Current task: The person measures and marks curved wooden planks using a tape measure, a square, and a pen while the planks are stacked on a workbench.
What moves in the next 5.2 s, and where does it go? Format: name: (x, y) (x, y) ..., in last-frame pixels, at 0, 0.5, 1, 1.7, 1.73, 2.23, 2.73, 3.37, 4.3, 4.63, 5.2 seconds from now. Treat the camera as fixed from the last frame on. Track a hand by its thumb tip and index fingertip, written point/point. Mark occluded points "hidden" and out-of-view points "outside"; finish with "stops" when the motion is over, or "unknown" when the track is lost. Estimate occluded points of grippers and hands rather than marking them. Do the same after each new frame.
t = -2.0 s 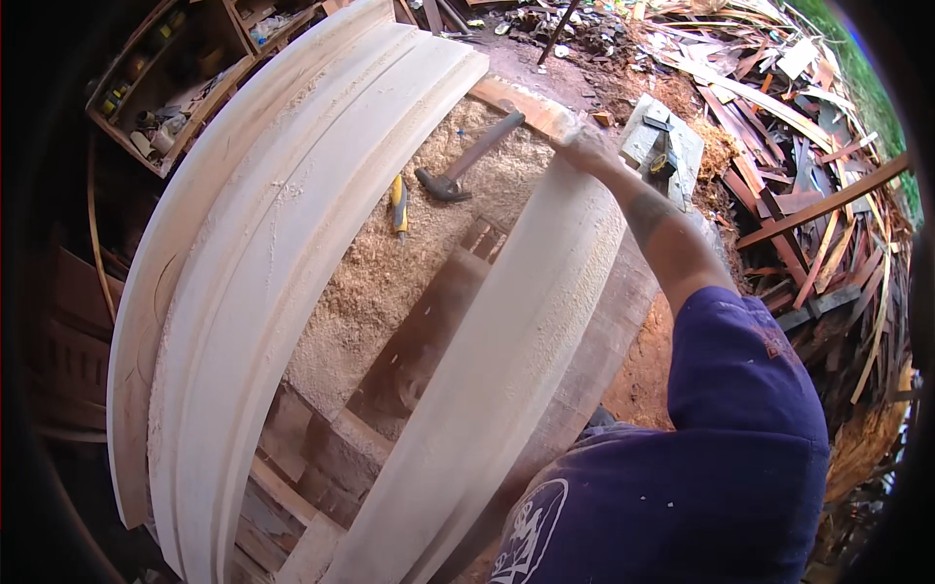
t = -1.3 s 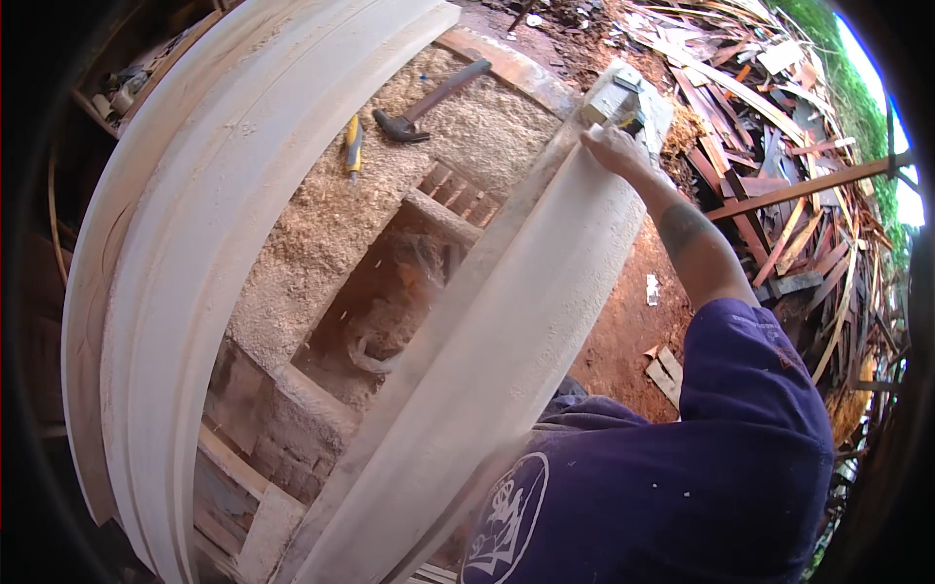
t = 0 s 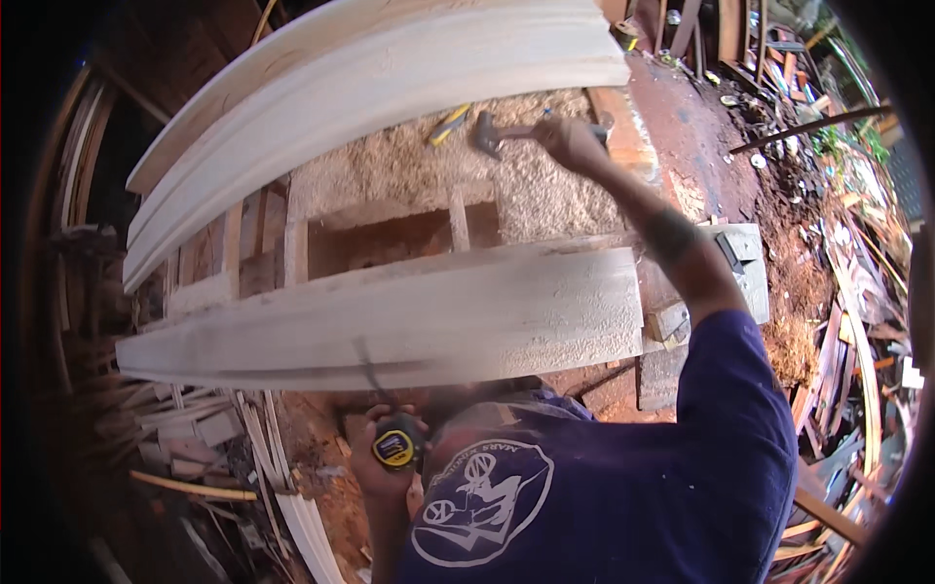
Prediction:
yellow and black tape measure: (396, 444) (419, 494) (427, 480) (444, 439) (444, 438) (442, 452) (505, 401) (269, 413) (380, 410) (269, 392) (249, 392)
blue-capped ballpoint pen: hidden hidden hidden (451, 450) (452, 447) (442, 445) (472, 396) (250, 393) (251, 380) (251, 375) (230, 375)
left hand: (367, 427)/(384, 410) (398, 493)/(405, 478) (410, 469)/(423, 463) (425, 432)/(436, 413) (427, 434)/(437, 415) (431, 452)/(421, 445) (167, 425)/(171, 422) (172, 398)/(171, 387) (148, 387)/(153, 384) (155, 374)/(158, 371) (161, 374)/(163, 370)
right hand: (536, 141)/(536, 136) (562, 99)/(567, 97) unknown

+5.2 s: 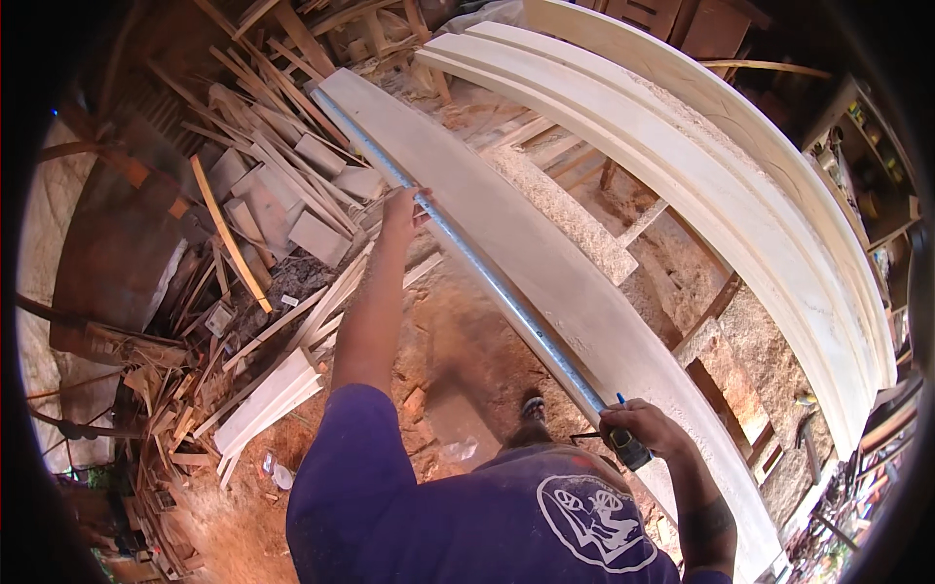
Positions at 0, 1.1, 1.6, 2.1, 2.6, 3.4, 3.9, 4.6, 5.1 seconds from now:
yellow and black tape measure: (627, 444) (665, 573) outside outside outside outside stops
blue-capped ballpoint pen: (621, 401) (683, 535) outside outside outside outside stops
left hand: (417, 185)/(422, 185) (660, 579)/(693, 564) outside outside outside outside stops
right hand: (604, 416)/(601, 434) (658, 564)/(660, 546) outside outside outside (746, 579)/outside stops

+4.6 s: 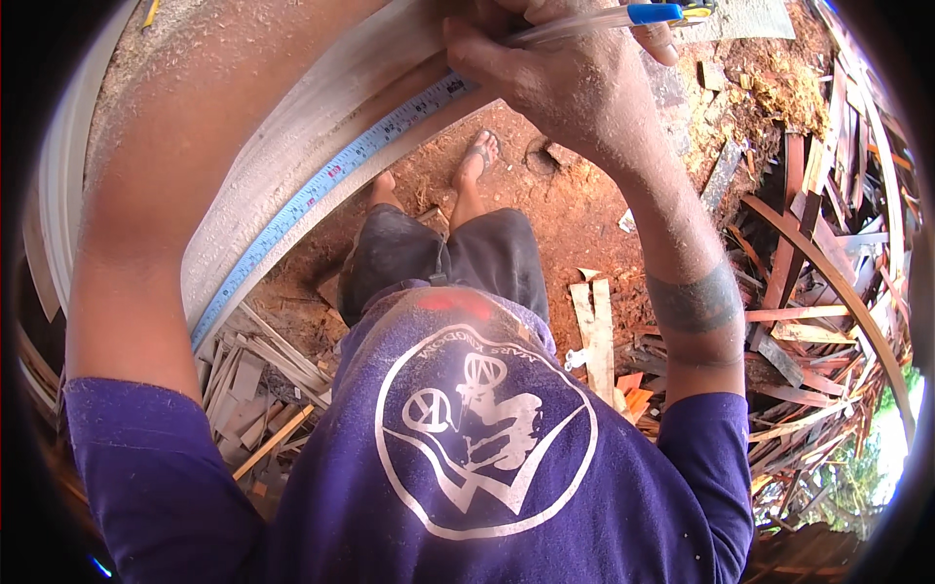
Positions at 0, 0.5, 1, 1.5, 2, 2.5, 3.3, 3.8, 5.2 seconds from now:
yellow and black tape measure: (692, 13) (690, 13) (658, 58) (395, 364) (297, 320) (216, 392) (169, 395) (181, 367) outside
blue-capped ballpoint pen: (587, 23) (585, 20) (876, 286) (357, 336) (261, 277) (183, 352) (155, 373) (173, 348) outside
left hand: (662, 70)/outside (677, 68)/outside (641, 132)/(662, 60) (440, 376)/(385, 286) (178, 423)/(187, 419) (164, 413)/(162, 408) (158, 440)/(156, 436) (150, 393)/(150, 386) (180, 263)/(194, 249)
right hand: (464, 45)/(484, 39) (467, 44)/(491, 38) (854, 177)/(805, 148) (393, 456)/(376, 325) (331, 386)/(327, 290) (221, 403)/(241, 351) (166, 394)/(182, 383) (181, 381)/(198, 357) outside

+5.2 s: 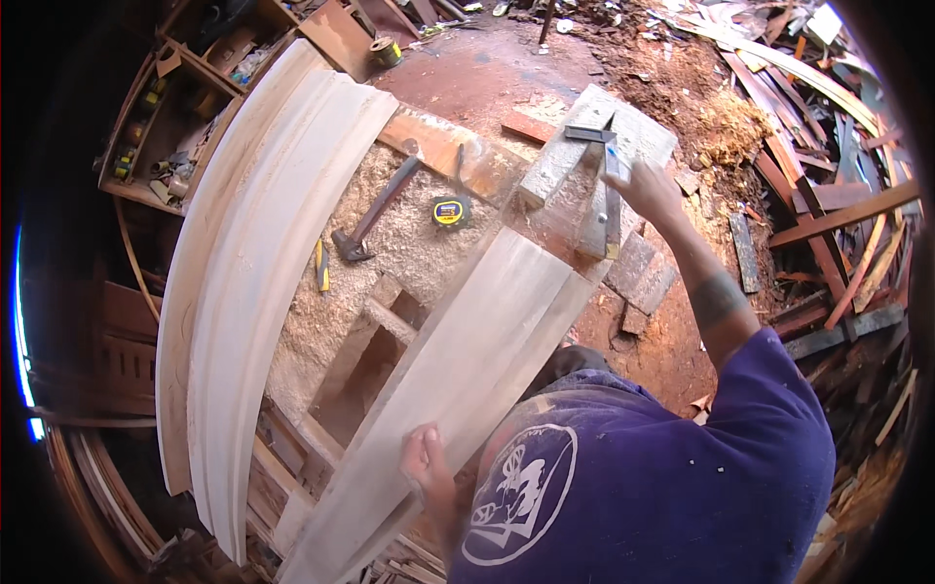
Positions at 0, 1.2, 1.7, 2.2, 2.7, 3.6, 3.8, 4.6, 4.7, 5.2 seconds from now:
blue-capped ballpoint pen: (617, 161) (643, 354) (639, 360) (637, 361) (638, 361) (628, 303) (595, 304) (605, 310) (598, 310) (592, 312)
dark metal try square: (608, 164) (565, 336) (569, 341) (569, 344) (568, 344) (574, 342) stops
left hand: (430, 432)/(437, 426) (532, 344)/(533, 319) (530, 345)/(534, 318) (531, 346)/(533, 322) (530, 345)/(536, 321) stops
right hand: (595, 177)/(622, 188) (632, 371)/(632, 381) (630, 374)/(634, 389) (632, 377)/(618, 385) (629, 373)/(630, 389) (611, 305)/(599, 302) (579, 308)/(579, 301) (589, 314)/(595, 311) (583, 313)/(587, 309) (575, 315)/(580, 309)

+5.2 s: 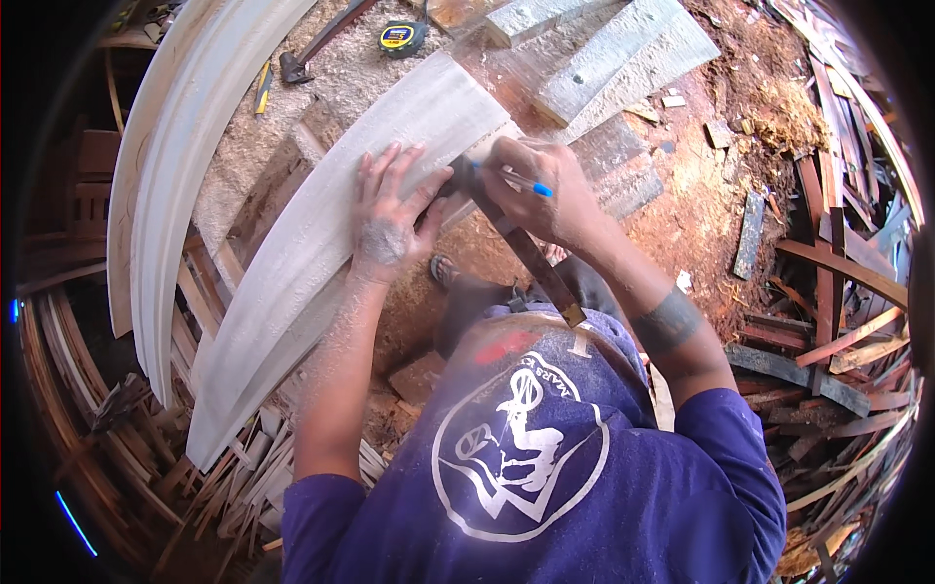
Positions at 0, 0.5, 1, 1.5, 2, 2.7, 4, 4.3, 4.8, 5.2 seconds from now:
blue-capped ballpoint pen: (516, 180) (538, 191) (528, 189) (523, 174) (520, 177) (550, 270) (502, 183) (508, 180) (506, 182) (566, 169)
dark metal try square: (507, 226) (505, 222) (505, 225) (505, 225) (504, 224) (498, 222) (437, 148) stops
left hand: (437, 200)/(450, 170) (436, 201)/(451, 169) (435, 201)/(450, 171) (437, 202)/(449, 173) (439, 200)/(450, 172) (428, 206)/(436, 166) (443, 239)/(466, 191) stops
right hand: (489, 174)/(499, 171) (511, 185)/(519, 183) (503, 185)/(511, 179) (491, 175)/(500, 170) (484, 172)/(492, 163) (543, 297)/(541, 298) (479, 199)/(485, 221) (481, 196)/(489, 220) (482, 197)/(489, 220) (529, 177)/(517, 194)

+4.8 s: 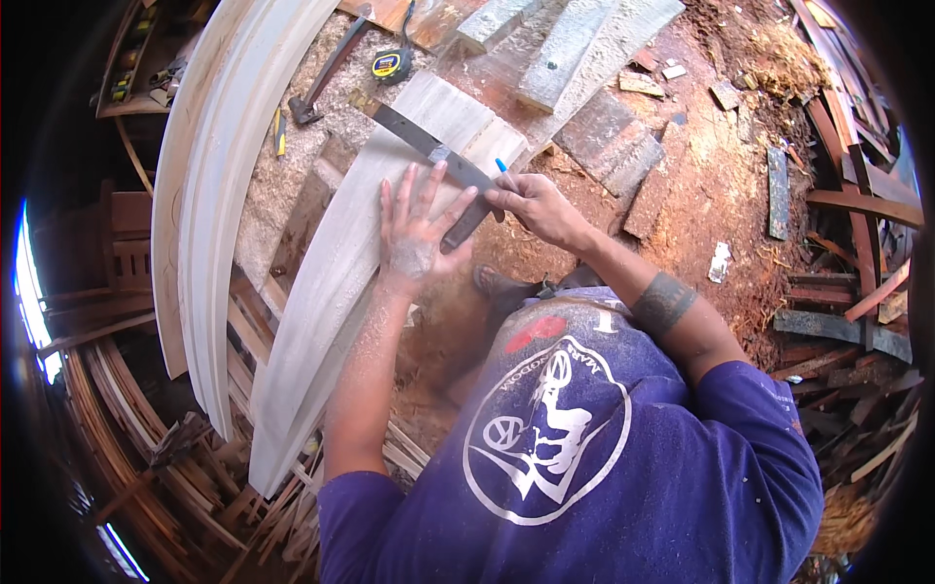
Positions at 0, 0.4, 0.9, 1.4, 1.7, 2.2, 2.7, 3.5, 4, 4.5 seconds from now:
yellow and black tape measure: (390, 64) (390, 64) (390, 64) (390, 64) (390, 64) (390, 64) (390, 64) (390, 64) (401, 62) (324, 91)
blue-capped ballpoint pen: (507, 175) (558, 151) (502, 161) (500, 164) (530, 160) (627, 219) (636, 160) (632, 250) (601, 221) (610, 207)
dark metal try square: (440, 153) (428, 160) (423, 161) (422, 162) (426, 168) (441, 216) (317, 277) (292, 87) (310, 34) (310, 34)
left hand: (465, 238)/(478, 188) (465, 238)/(477, 189) (467, 239)/(479, 191) (466, 239)/(479, 189) (468, 238)/(479, 189) (453, 222)/(446, 190) (306, 250)/(326, 253) (348, 90)/(353, 95) (415, 64)/(390, 35) (303, 84)/(342, 78)
right hand: (487, 193)/(499, 213) (525, 165)/(520, 184) (479, 164)/(476, 152) (479, 161)/(481, 157) (504, 162)/(507, 160) (618, 223)/(613, 234) (609, 161)/(595, 187) (616, 249)/(607, 261) (585, 219)/(596, 242) (591, 198)/(596, 217)

